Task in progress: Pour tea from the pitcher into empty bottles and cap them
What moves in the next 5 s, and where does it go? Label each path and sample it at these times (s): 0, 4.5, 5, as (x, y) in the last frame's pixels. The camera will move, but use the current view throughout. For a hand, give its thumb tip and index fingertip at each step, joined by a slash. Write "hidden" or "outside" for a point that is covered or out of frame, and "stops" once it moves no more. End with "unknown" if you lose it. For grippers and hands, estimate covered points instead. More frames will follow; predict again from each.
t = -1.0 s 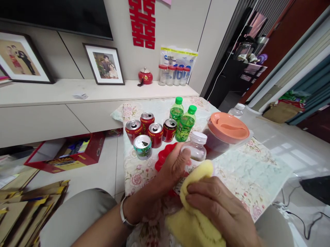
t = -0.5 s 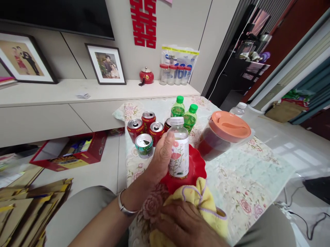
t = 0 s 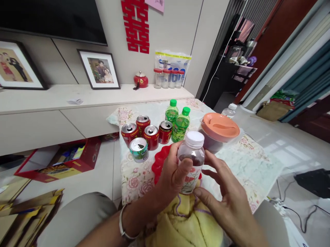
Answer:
clear bottle with white cap and floral label: (190, 163) (250, 125) (250, 125)
left hand: (190, 156)/(188, 142) (184, 127)/(176, 108) (187, 126)/(182, 113)

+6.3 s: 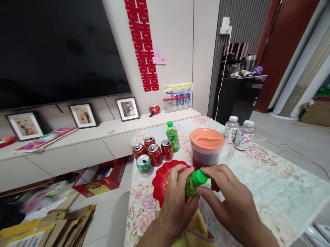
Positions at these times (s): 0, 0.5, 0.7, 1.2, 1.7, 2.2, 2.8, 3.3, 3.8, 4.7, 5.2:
green plastic bottle: (191, 185) (193, 186) (194, 187) (194, 184) (175, 177) (173, 176) (171, 171) (172, 171) (173, 169) stops
green bottle cap: (200, 177) (205, 181) (206, 182) (220, 185) (214, 184) (212, 189) stops
pitcher with orange lid: (206, 150) (206, 150) (206, 150) (206, 150) (206, 150) (206, 150) (206, 150) (203, 152) (198, 152) (182, 153) (172, 150)
left hand: (191, 191)/(194, 169) (193, 193)/(199, 172) (193, 193)/(199, 172) (194, 193)/(198, 171) (181, 181)/(172, 160) (179, 178)/(170, 159) (176, 171)/(166, 153) (176, 171)/(167, 154) (177, 172)/(169, 155) stops
right hand: (202, 183)/(200, 174) (204, 183)/(201, 178) (208, 186)/(198, 178) (216, 190)/(208, 177) (211, 189)/(210, 186) (213, 193)/(209, 189) (225, 167)/(227, 169) (230, 152)/(225, 150) (229, 144)/(232, 157) (229, 135)/(245, 150) (219, 131)/(235, 146)

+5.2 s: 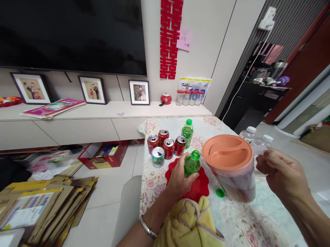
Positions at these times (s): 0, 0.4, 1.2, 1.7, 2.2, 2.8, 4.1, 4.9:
pitcher with orange lid: (231, 167) (230, 166) (230, 162) (231, 161) (232, 161) stops
right hand: (262, 151)/(271, 167) (261, 148)/(270, 164) (257, 141)/(265, 156) (257, 138)/(269, 155) (254, 137)/(266, 152) (254, 136)/(266, 150) stops

